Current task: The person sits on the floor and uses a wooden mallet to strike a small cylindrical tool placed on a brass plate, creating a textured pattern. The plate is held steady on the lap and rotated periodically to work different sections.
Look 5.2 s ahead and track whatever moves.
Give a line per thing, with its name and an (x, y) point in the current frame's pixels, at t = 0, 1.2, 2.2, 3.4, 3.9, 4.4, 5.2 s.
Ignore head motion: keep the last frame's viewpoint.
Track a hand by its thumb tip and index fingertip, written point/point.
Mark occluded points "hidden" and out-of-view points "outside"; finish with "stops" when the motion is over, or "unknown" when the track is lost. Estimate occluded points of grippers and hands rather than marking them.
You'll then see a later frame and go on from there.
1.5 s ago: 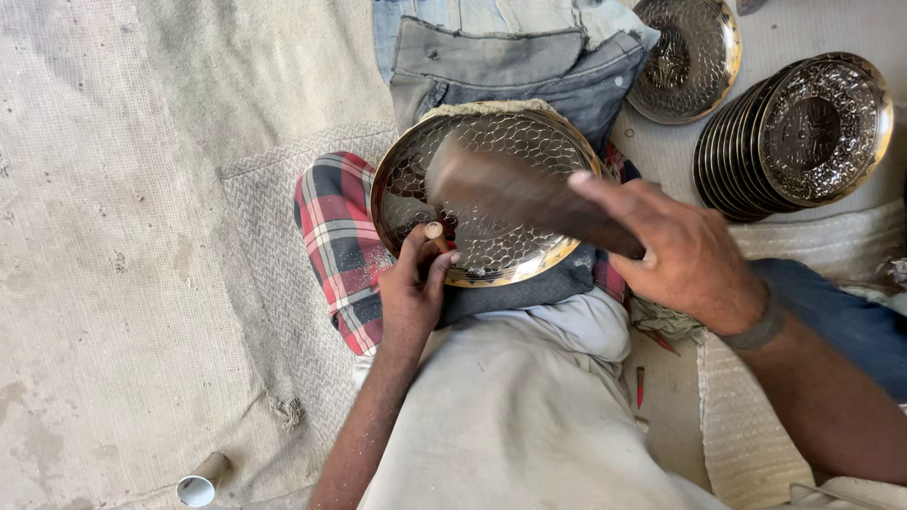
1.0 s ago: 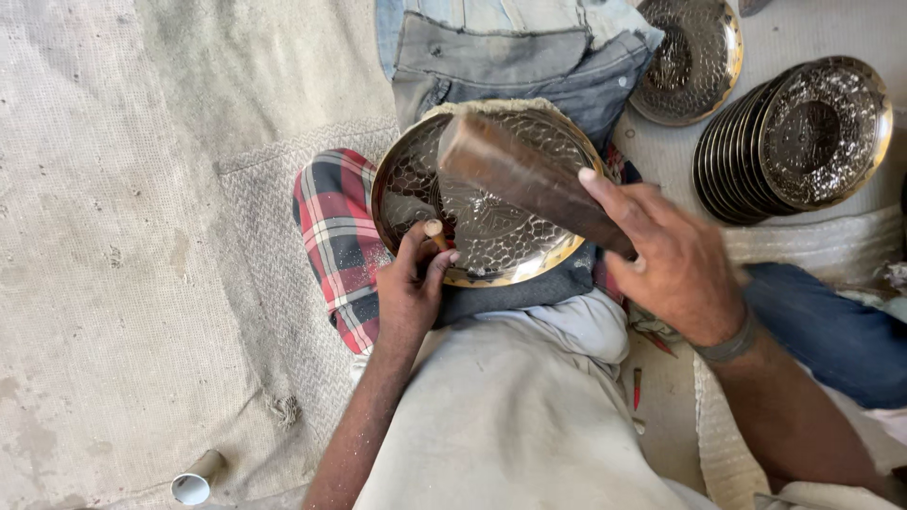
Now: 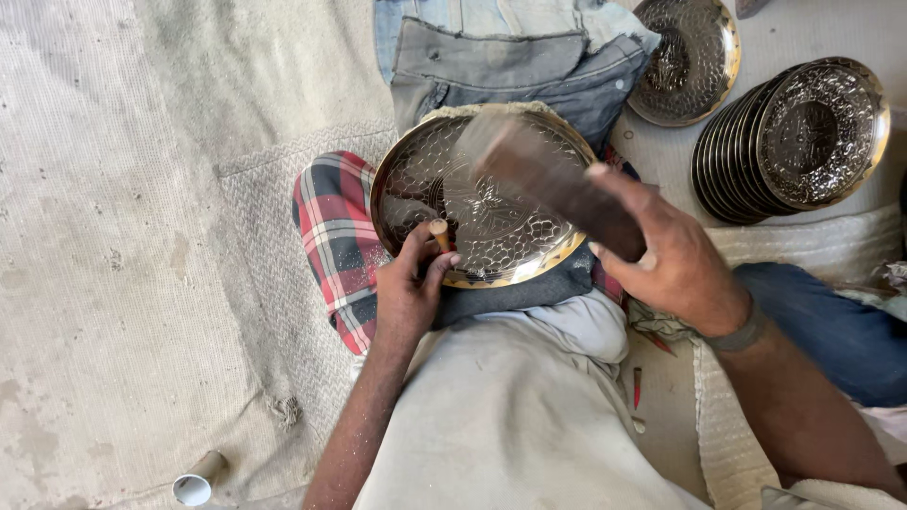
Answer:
wooden mallet: (588, 207) (586, 223) (605, 232) (604, 203) (573, 221) (583, 228) (582, 227)
small orange and red punch tool: (442, 238) (462, 239) (467, 235) (430, 240) (438, 234) stops
left hand: (457, 258)/(437, 223) (470, 260)/(453, 222) (470, 255)/(460, 216) (443, 258)/(422, 221) (450, 253)/(430, 217) stops
right hand: (597, 258)/(599, 171) (612, 267)/(585, 187) (628, 269)/(603, 198) (575, 252)/(621, 181) (588, 250)/(579, 184) (592, 259)/(580, 192) (593, 257)/(583, 188)

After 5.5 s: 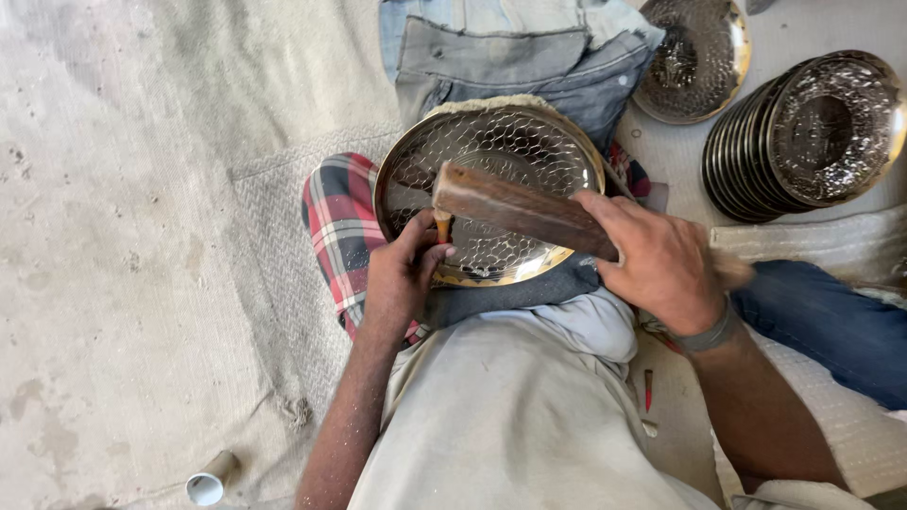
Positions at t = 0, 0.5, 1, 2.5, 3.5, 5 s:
wooden mallet: (581, 227) (578, 215) (590, 203) (685, 159) (664, 281) hidden
small orange and red punch tool: (444, 228) (444, 229) (444, 228) (293, 163) (362, 231) (349, 138)
pale braided rope: (492, 102) (492, 102) (492, 102) (492, 102) (492, 102) (476, 113)
left hand: (451, 249)/(437, 211) (449, 249)/(439, 211) (449, 250)/(440, 213) (318, 175)/(297, 142) (370, 236)/(366, 226) (386, 118)/(368, 141)
right hand: (595, 266)/(583, 195) (585, 259)/(591, 186) (582, 249)/(594, 186) (648, 196)/(690, 148) (599, 334)/(605, 319) (525, 118)/(527, 97)

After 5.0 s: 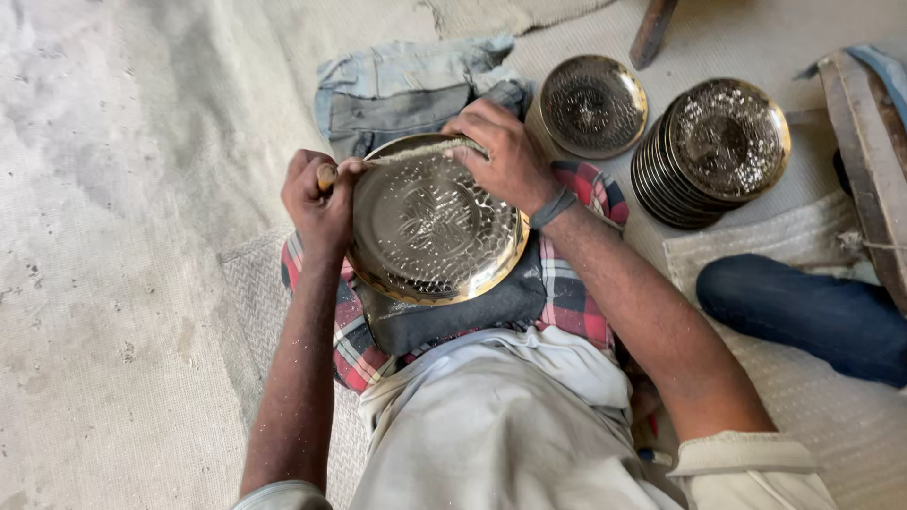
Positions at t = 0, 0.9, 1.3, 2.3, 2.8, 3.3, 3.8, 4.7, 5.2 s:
wooden mallet: hidden (613, 284) (643, 274) (596, 281) (619, 266) (590, 275) (579, 280) (572, 189) (576, 184)
small orange and red punch tool: (326, 180) (409, 272) (463, 258) (482, 258) (482, 258) (482, 261) (477, 256) (448, 252) (448, 248)
pale braided rope: (418, 152) (438, 175) stops
left hand: (353, 164)/(341, 182) (422, 285)/(404, 256) (467, 280)/(469, 243) (479, 278)/(487, 241) (476, 277)/(487, 242) (476, 280)/(487, 245) (471, 274)/(482, 238) (453, 270)/(441, 239) (453, 269)/(441, 237)
right hand: (456, 153)/(452, 136) (601, 306)/(629, 287) (619, 302)/(643, 278) (611, 311)/(612, 249) (610, 310)/(620, 249) (612, 314)/(618, 255) (611, 321)/(601, 260) (576, 247)/(564, 184) (582, 247)/(575, 178)

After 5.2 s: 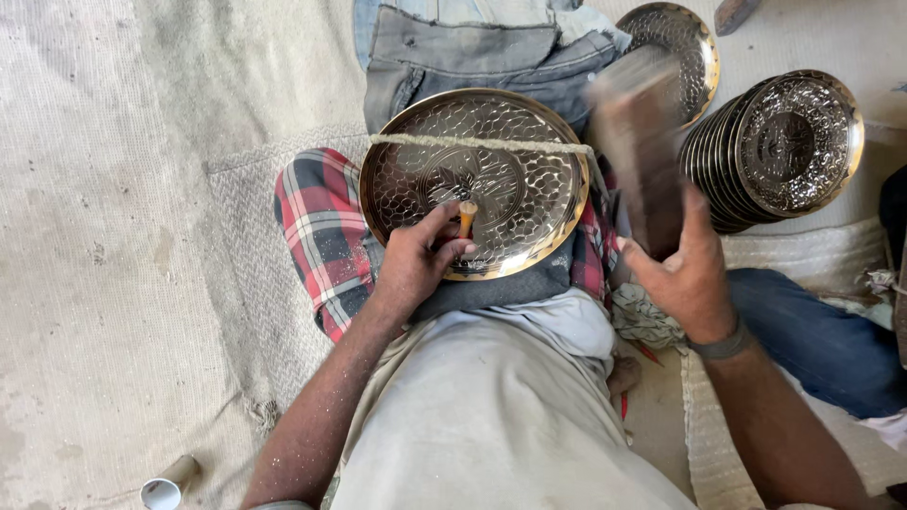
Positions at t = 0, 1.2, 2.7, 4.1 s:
wooden mallet: (652, 191) (606, 236) (640, 364) (640, 364)
small orange and red punch tool: (466, 221) (470, 228) (360, 228) (385, 121)
pale braided rope: (479, 143) (479, 143) (479, 143) (485, 111)
left hand: (469, 246)/(461, 206) (472, 250)/(474, 209) (386, 233)/(370, 231) (414, 132)/(385, 101)
right hand: (627, 252)/(646, 176) (620, 285)/(609, 220) (633, 271)/(644, 254) (548, 120)/(569, 96)

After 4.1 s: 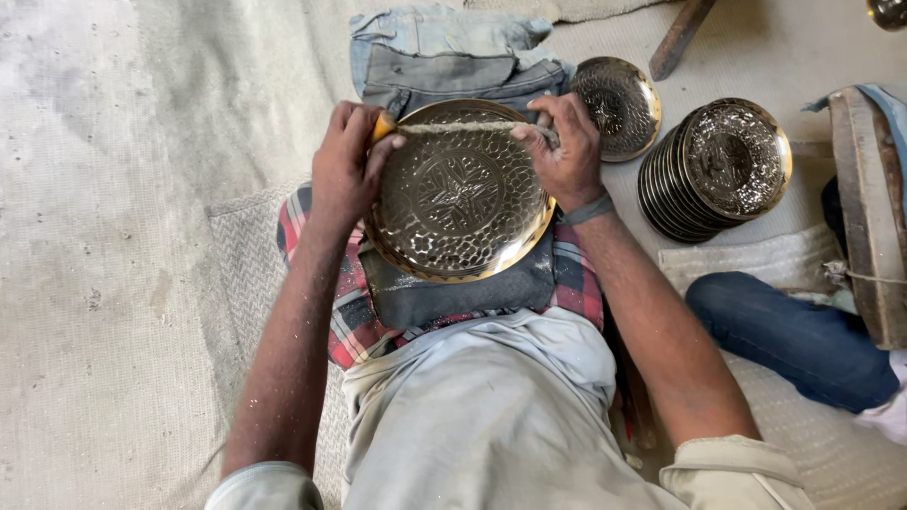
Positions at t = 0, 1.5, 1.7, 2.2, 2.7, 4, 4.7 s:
wooden mallet: (632, 382) (632, 382) (623, 362) (637, 252) (543, 172) (546, 203) (528, 189)
small orange and red punch tool: (381, 129) (361, 268) (410, 286) (457, 249) (461, 248) stops
large patterned brass plate: (459, 191) (457, 210) stops
pale braided rope: (462, 126) (465, 175) stops
left hand: (405, 137)/(381, 114) (372, 274)/(368, 254) (419, 293)/(407, 274) (474, 264)/(448, 232) stops
right hand: (513, 130)/(529, 113) (630, 225)/(634, 222) (608, 335)/(643, 305) (627, 293)/(649, 242) (572, 231)/(561, 150) (617, 251)/(564, 191) (580, 238)/(566, 165)

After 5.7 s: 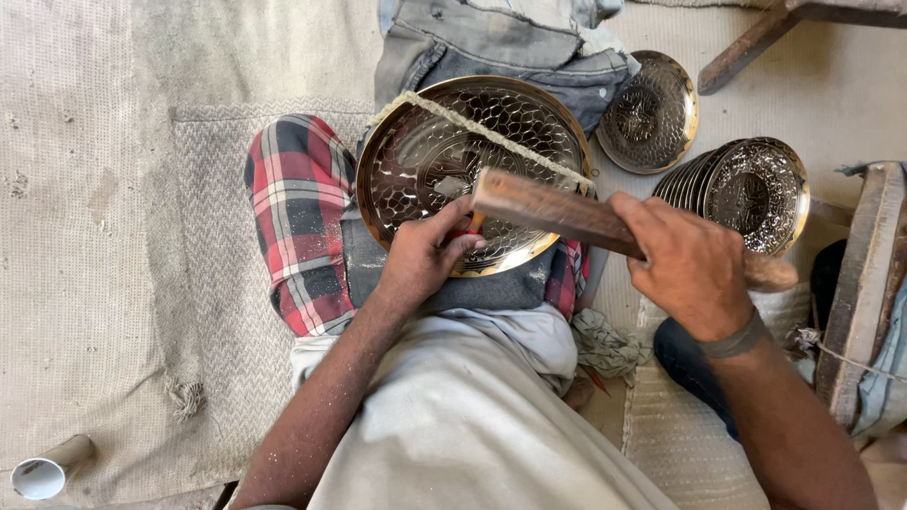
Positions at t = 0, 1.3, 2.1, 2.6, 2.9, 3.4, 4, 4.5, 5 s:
wooden mallet: (624, 231) (614, 243) (631, 227) (634, 230) (617, 211) (622, 217) (619, 250) (634, 264) (607, 285)
small orange and red punch tool: (475, 224) (479, 220) (457, 208) (473, 219) (476, 216) (477, 215) (477, 219) (495, 217) (507, 229)
left hand: (480, 243)/(473, 195) (479, 240)/(476, 196) (469, 229)/(457, 192) (477, 242)/(472, 196) (477, 242)/(471, 198) (477, 240)/(475, 198) (475, 245)/(477, 199) (491, 242)/(500, 198) (496, 250)/(523, 212)
right hand: (619, 250)/(620, 186) (619, 273)/(630, 212) (615, 266)/(635, 195) (618, 244)/(618, 185) (621, 261)/(617, 200) (614, 263)/(624, 204) (619, 270)/(620, 213) (600, 296)/(627, 258) (582, 311)/(606, 278)

